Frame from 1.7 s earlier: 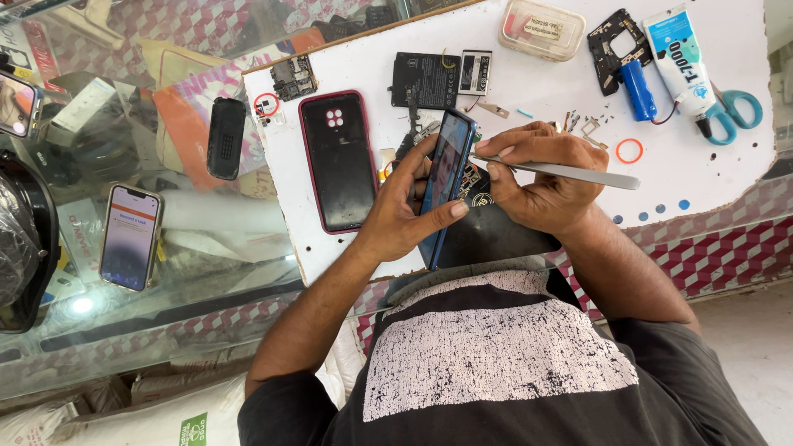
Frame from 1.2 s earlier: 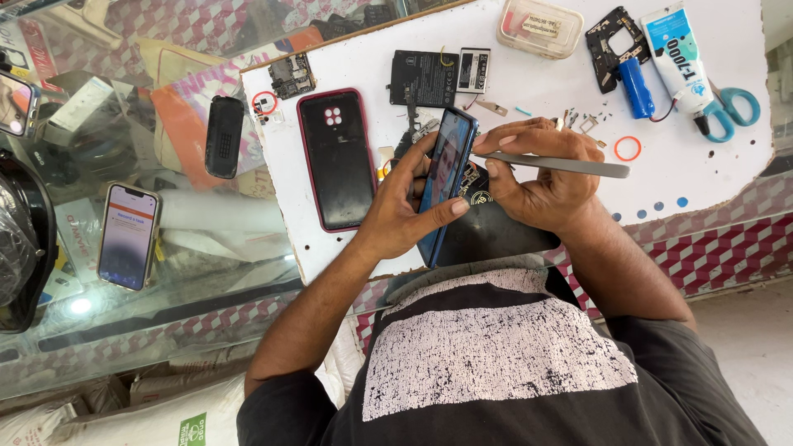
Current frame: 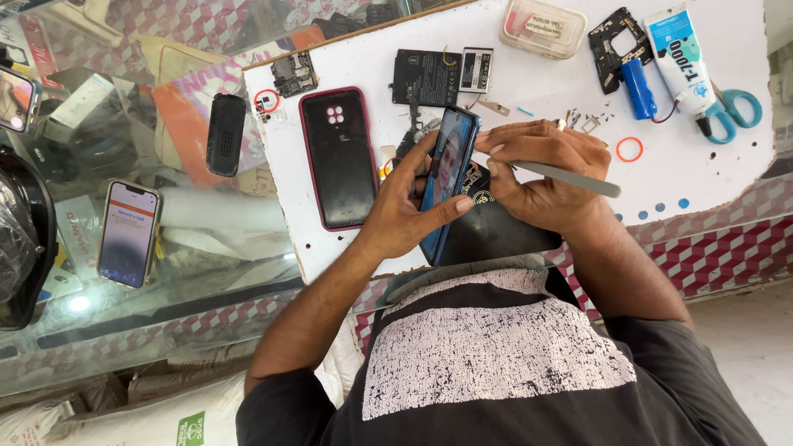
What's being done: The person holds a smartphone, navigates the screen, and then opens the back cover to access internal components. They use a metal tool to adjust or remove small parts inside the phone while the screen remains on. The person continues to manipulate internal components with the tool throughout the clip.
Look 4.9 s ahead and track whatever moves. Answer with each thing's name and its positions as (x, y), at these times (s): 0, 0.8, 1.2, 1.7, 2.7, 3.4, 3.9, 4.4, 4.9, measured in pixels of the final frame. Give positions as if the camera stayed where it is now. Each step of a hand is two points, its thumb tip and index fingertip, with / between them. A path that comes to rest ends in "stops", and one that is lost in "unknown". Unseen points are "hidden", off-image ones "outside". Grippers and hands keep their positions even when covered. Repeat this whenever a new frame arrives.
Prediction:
metal tweezers: (551, 172) (581, 150) (574, 155) (564, 160) (545, 181) (552, 183) (555, 184) (602, 160) (574, 160)
left hand: (467, 205)/(443, 132) (472, 209)/(428, 123) (471, 208)/(432, 127) (471, 207)/(439, 130) (471, 205)/(440, 128) (473, 207)/(435, 127) stops
right hand: (484, 156)/(504, 149) (504, 149)/(526, 137) (499, 155)/(522, 142) (492, 150)/(514, 141) (480, 156)/(496, 155) (483, 157)/(498, 156) (485, 156)/(502, 157) (535, 137)/(555, 131) (508, 156)/(539, 138)

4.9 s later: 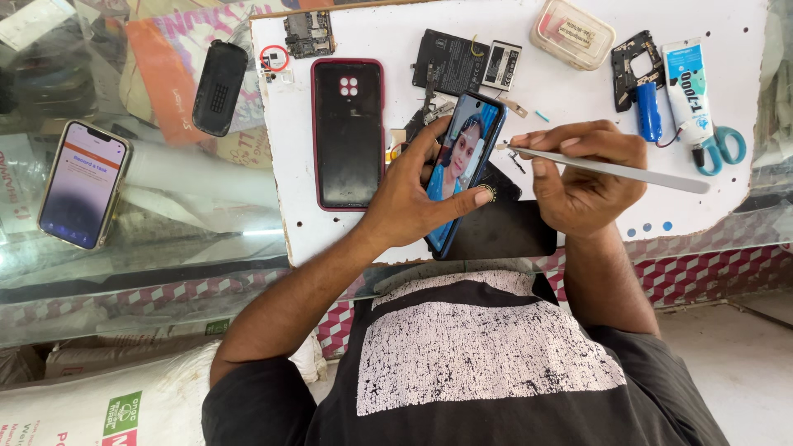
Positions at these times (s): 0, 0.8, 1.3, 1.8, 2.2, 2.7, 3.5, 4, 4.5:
metal tweezers: (608, 167) (578, 184) (570, 189) (571, 189) (583, 176) (584, 175) (538, 214) (567, 205) (573, 192)
right hand: (541, 153)/(575, 140) (511, 163)/(543, 154) (506, 160)/(536, 158) (505, 160)/(536, 160) (520, 152)/(544, 148) (513, 157)/(545, 151) (494, 166)/(513, 174) (506, 165)/(532, 168) (507, 163)/(536, 161)

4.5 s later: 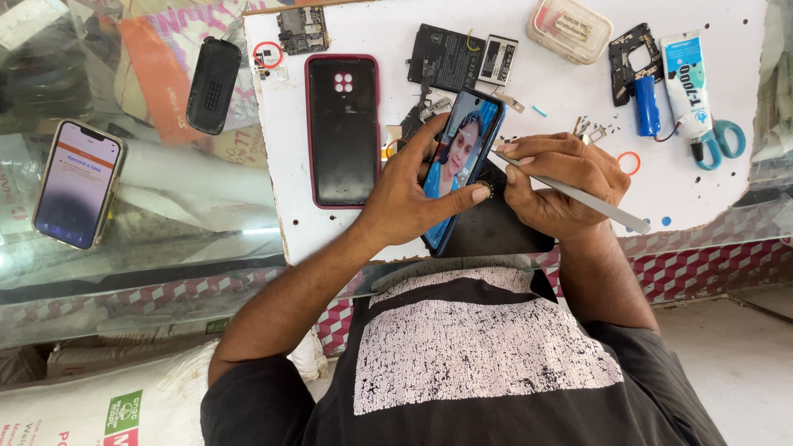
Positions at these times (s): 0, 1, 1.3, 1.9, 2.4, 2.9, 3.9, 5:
metal tweezers: (570, 190) (592, 192) (587, 182) (585, 180) (572, 193) (567, 200) (598, 185) (578, 194)
right hand: (503, 160)/(533, 159) (522, 156)/(548, 152) (517, 148)/(546, 146) (515, 145)/(543, 146) (506, 151)/(532, 158) (507, 152)/(530, 161) (531, 150)/(559, 148) (511, 150)/(535, 159)

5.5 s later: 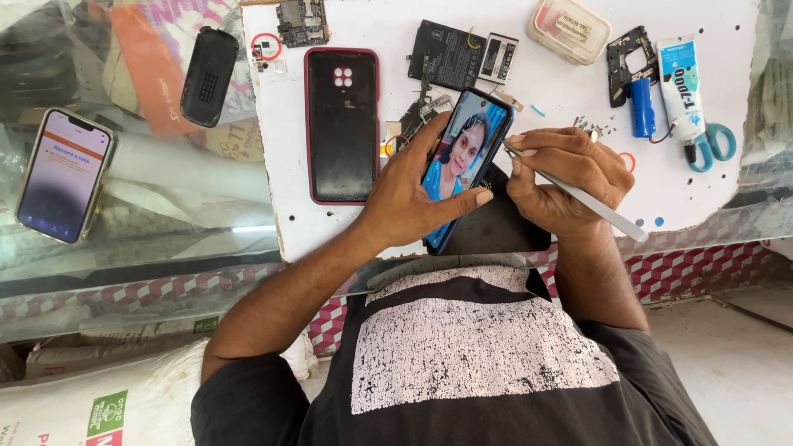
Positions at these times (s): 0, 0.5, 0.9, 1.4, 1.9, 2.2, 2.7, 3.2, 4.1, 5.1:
blue smartphone: (463, 166) (464, 167) (464, 167) (465, 167) (463, 162) (466, 160) (443, 147) (440, 139) (447, 148) (449, 149)
metal tweezers: (575, 192) (576, 194) (576, 194) (579, 191) (662, 150) (648, 147) (603, 85) (572, 88) (551, 69) (551, 69)
left hand: (485, 200)/(449, 112) (486, 201)/(451, 113) (486, 201)/(449, 112) (488, 202)/(447, 113) (486, 202)/(447, 106) (486, 201)/(447, 103) (474, 186)/(429, 89) (477, 178)/(427, 84) (479, 187)/(430, 91) (483, 189)/(433, 92)
right hand: (512, 144)/(534, 157) (512, 145)/(533, 158) (511, 146)/(534, 158) (515, 150)/(536, 159) (596, 125)/(623, 117) (585, 119)/(608, 108) (572, 117)/(587, 91) (571, 132)/(581, 111) (555, 120)/(559, 109) (556, 108)/(560, 108)

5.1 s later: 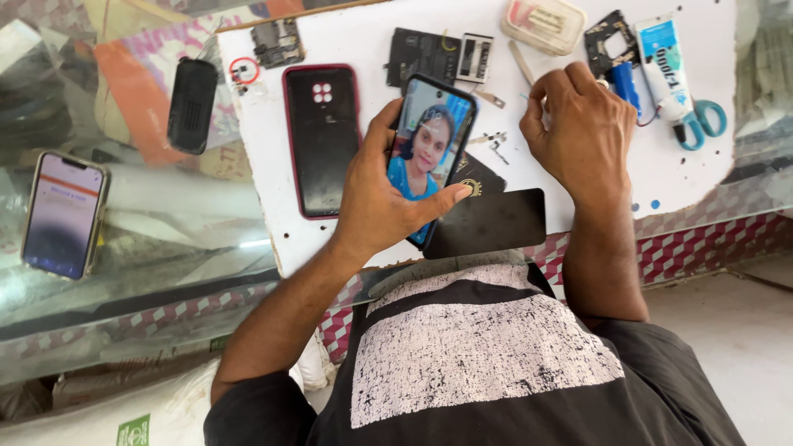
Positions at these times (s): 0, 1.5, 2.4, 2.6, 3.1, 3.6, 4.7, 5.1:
tiny light-blue strip: (524, 97) hidden (519, 117) (521, 113) (526, 103) (531, 92) (469, 129) (464, 133)
left hand: (464, 192)/(405, 102) (462, 192)/(407, 101) (458, 190)/(408, 102) (457, 189)/(409, 101) (460, 187)/(419, 101) (453, 190)/(420, 105) (457, 190)/(414, 99) (455, 190)/(420, 98)
right hand: (538, 101)/(542, 100) (537, 117)/(531, 114) (527, 121)/(529, 107) (523, 115)/(528, 112) (519, 113)/(530, 110) (541, 91)/(549, 86) (492, 126)/(493, 113) (486, 132)/(483, 121)

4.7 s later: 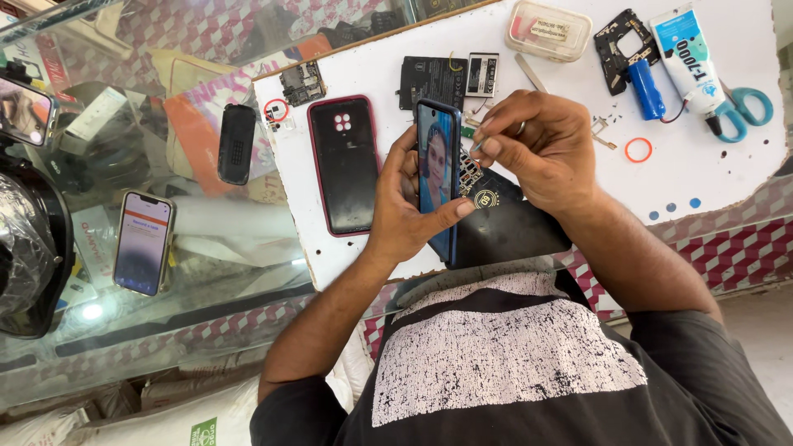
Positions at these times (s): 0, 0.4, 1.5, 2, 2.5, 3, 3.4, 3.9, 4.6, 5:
blue smartphone: (439, 177) (438, 176) (435, 177) (432, 178) (434, 178) (440, 179) (439, 185) (449, 189) (449, 195) (450, 196)
tiny light-blue strip: (476, 146) (473, 150) (461, 132) hidden hidden hidden hidden hidden hidden hidden
small metal blade: (502, 111) (502, 111) (502, 111) (502, 111) (502, 111) (499, 115) (518, 101) (511, 131) hidden hidden
left hand: (470, 203)/(427, 124) (467, 204)/(432, 123) (459, 203)/(431, 129) (454, 200)/(424, 128) (456, 199)/(420, 126) (471, 207)/(424, 127) (463, 208)/(429, 130) (465, 205)/(446, 145) (464, 212)/(455, 154) (466, 212)/(455, 154)
right hand: (494, 142)/(494, 130) (489, 148)/(486, 138) (490, 144)/(490, 134) (551, 109)/(556, 100) (521, 116)/(516, 100) (511, 124)/(505, 106) (531, 101)/(532, 95) (522, 133)/(531, 116) (480, 154)/(484, 157) (485, 153)/(483, 159)

